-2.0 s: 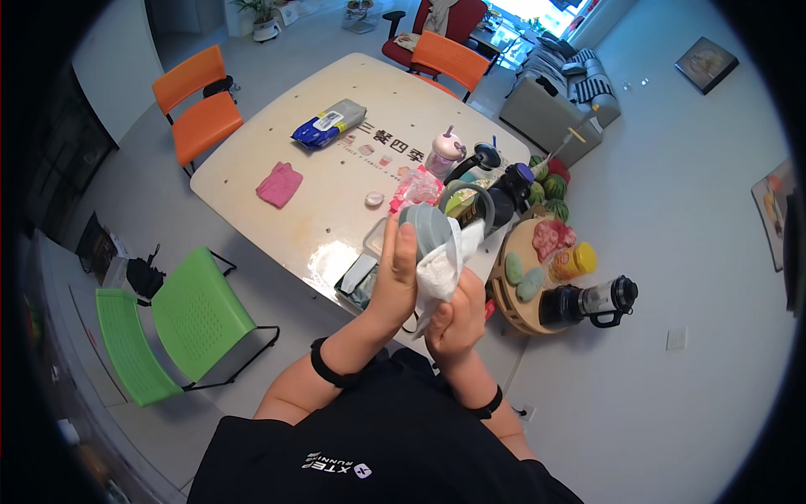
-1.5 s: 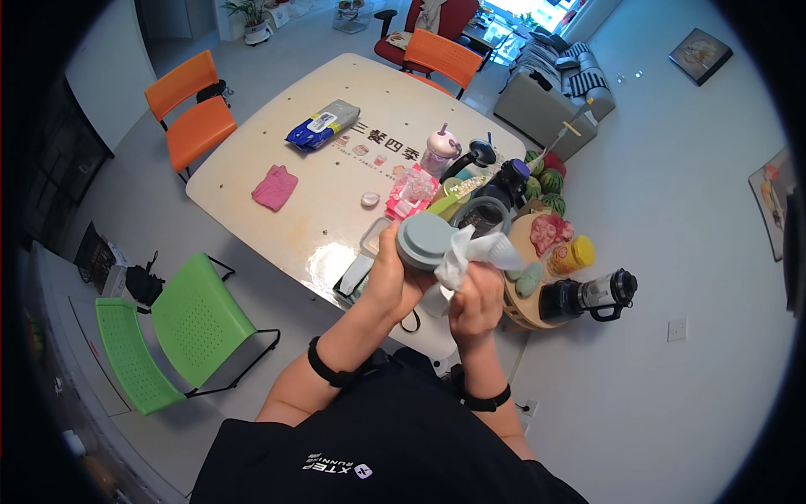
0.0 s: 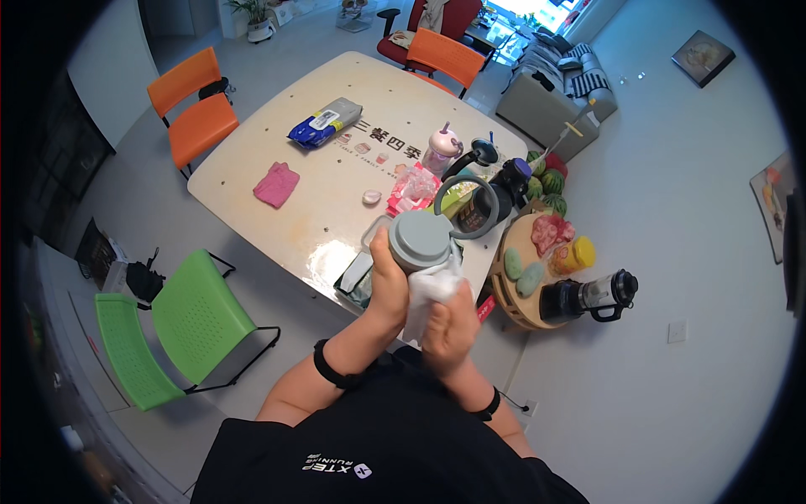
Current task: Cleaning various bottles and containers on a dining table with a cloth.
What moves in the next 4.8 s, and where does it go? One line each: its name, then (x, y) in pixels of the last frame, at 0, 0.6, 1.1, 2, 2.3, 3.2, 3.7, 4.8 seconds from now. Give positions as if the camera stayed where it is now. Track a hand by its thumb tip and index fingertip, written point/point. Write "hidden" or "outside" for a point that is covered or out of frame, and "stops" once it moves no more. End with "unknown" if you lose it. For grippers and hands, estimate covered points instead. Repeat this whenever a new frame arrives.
bottle with grey lid and ring handle: (419, 243) (439, 264) (441, 272) (451, 261) (452, 265) hidden hidden (473, 297)
white wipe: (431, 290) (469, 235) (469, 248) (479, 275) (470, 257) (460, 251) (428, 246) (489, 280)
left hand: (383, 227)/(431, 228) (447, 289)/(437, 232) (450, 302)/(439, 243) (450, 271)/(458, 233) (458, 289)/(463, 257) (428, 262)/(440, 240) (424, 270)/(434, 259) (480, 275)/(496, 290)
right hand: (435, 305)/(430, 284) (458, 283)/(459, 252) (462, 288)/(459, 265) (441, 311)/(448, 282) (461, 297)/(463, 271) (439, 309)/(449, 255) (411, 292)/(423, 262) (498, 305)/(496, 286)

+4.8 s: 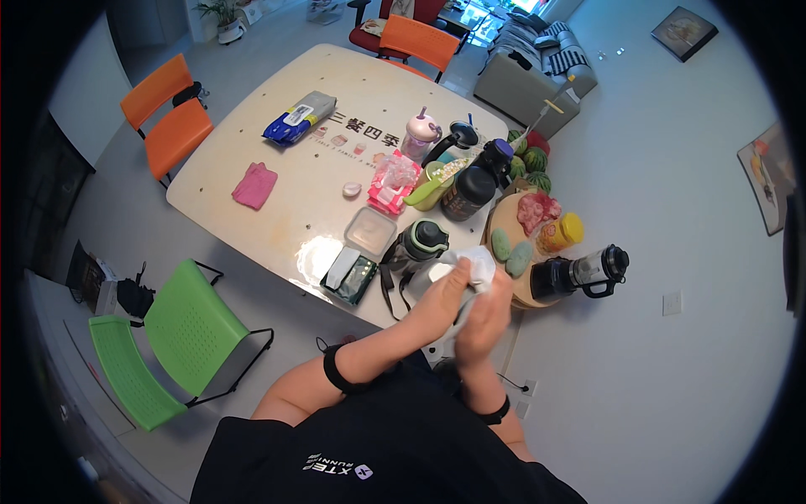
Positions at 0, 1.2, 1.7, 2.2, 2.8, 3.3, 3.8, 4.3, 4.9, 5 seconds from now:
bottle with grey lid and ring handle: (461, 285) (470, 284) (417, 224) (371, 224) stops
white wipe: (476, 267) (488, 262) (515, 293) (531, 324) (460, 258) (474, 210) (471, 234) (477, 183) (471, 230) (467, 235)
black canister with orange label: (469, 193) (469, 193) (469, 193) (469, 193) (469, 193) (469, 193) (469, 193) (466, 192) (470, 239) (469, 237)
left hand: (467, 263)/(484, 276) (472, 268)/(482, 260) (413, 234)/(401, 205) (366, 222)/(363, 211) (347, 223)/(331, 210) (438, 235)/(436, 222) (497, 236)/(488, 224) (484, 246)/(473, 237) (482, 255)/(471, 242) (478, 248)/(459, 227)
right hand: (487, 292)/(484, 273) (510, 279)/(494, 254) (550, 271)/(531, 283) (568, 310)/(550, 305) (446, 270)/(442, 261) (468, 229)/(467, 218) (474, 242)/(470, 236) (449, 195)/(466, 165) (464, 253)/(467, 215) (467, 246)/(467, 216)

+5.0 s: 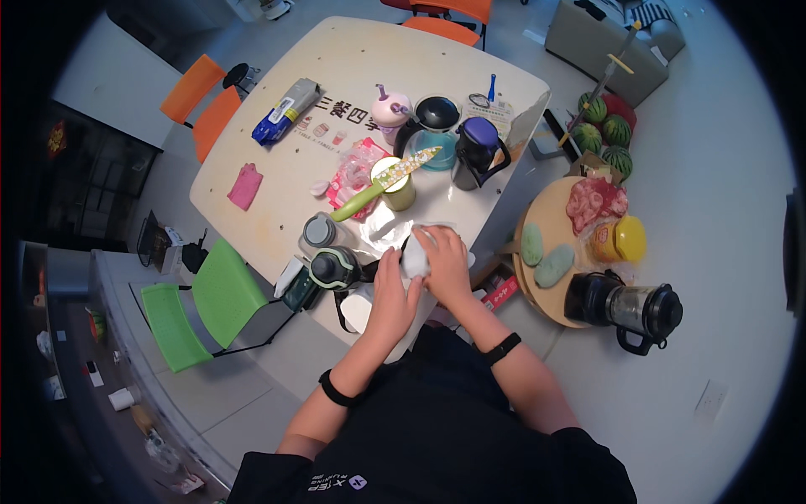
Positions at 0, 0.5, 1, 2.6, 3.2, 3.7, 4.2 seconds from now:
white wipe: (421, 256) (448, 233) (434, 243) (457, 253) (444, 254) (455, 261) (475, 295)
black canister with orange label: (422, 258) (421, 255) (417, 253) (466, 263) (472, 267) (482, 312) (478, 317)
left hand: (418, 280)/(396, 250) (444, 280)/(400, 241) (434, 276)/(400, 238) (437, 245)/(440, 232) (428, 250)/(434, 248) (435, 236)/(453, 231) (466, 280)/(457, 233)
right hand: (424, 267)/(419, 232) (460, 237)/(442, 241) (425, 269)/(430, 239) (480, 241)/(459, 240) (500, 257)/(477, 251) (523, 269)/(483, 268) (513, 266)/(482, 258)

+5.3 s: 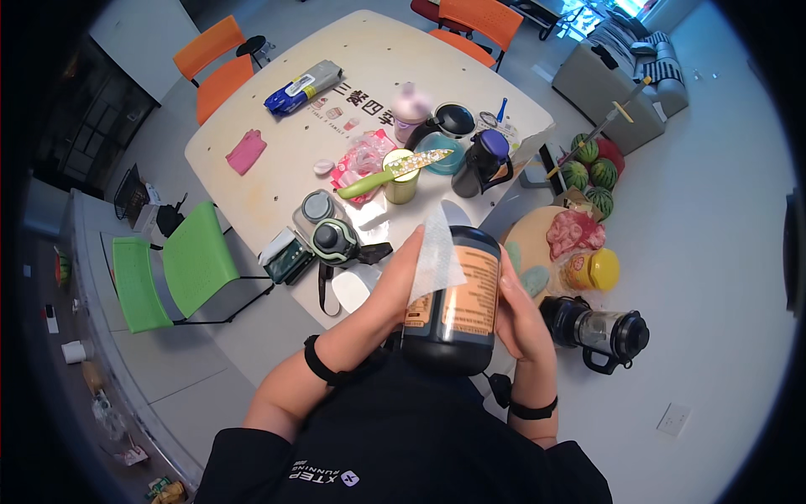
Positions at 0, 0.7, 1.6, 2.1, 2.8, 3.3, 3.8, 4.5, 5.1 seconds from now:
white wipe: (437, 256) (480, 275) (446, 257) (465, 248) (463, 250) (434, 248) (463, 252) (477, 300) (484, 254)
black canister with orange label: (453, 300) (492, 303) (480, 270) (475, 278) (467, 282) (469, 285) (456, 298) (453, 269) (470, 239)
left hand: (423, 224)/(450, 230) (481, 288)/(486, 236) (421, 242)/(447, 235) (474, 253)/(449, 194) (471, 271)/(470, 230) (416, 230)/(437, 226) (459, 231)/(459, 231) (487, 347)/(498, 331) (489, 317)/(499, 282)
right hand: (506, 275)/(495, 249) (517, 264)/(484, 254) (529, 266)/(495, 250) (498, 275)/(517, 241) (501, 259)/(480, 246) (513, 257)/(477, 250) (494, 264)/(478, 242) (513, 256)/(475, 256) (523, 248)/(491, 226)

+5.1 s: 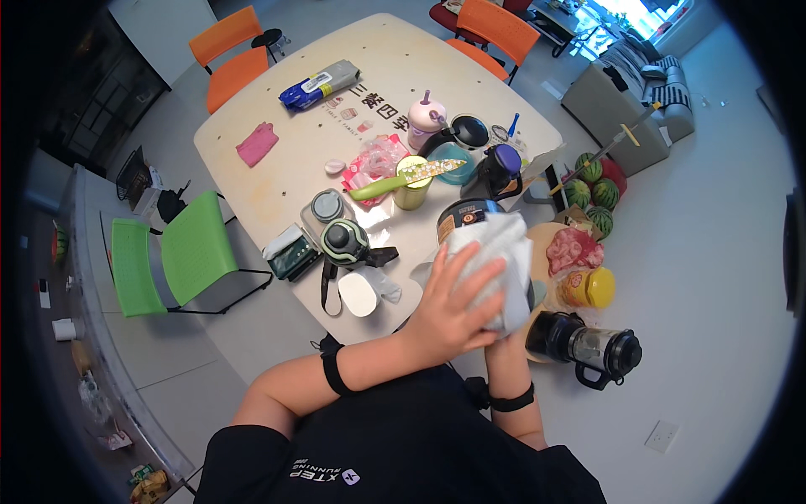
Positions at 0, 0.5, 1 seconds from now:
white wipe: (496, 265) (484, 273) (440, 266)
black canister with orange label: (479, 249) (481, 305) (472, 311)
left hand: (497, 325)/(510, 292) (485, 268)/(489, 233) (439, 233)/(461, 243)
right hand: (528, 262)/(501, 238) (523, 273)/(490, 252) (504, 275)/(471, 277)

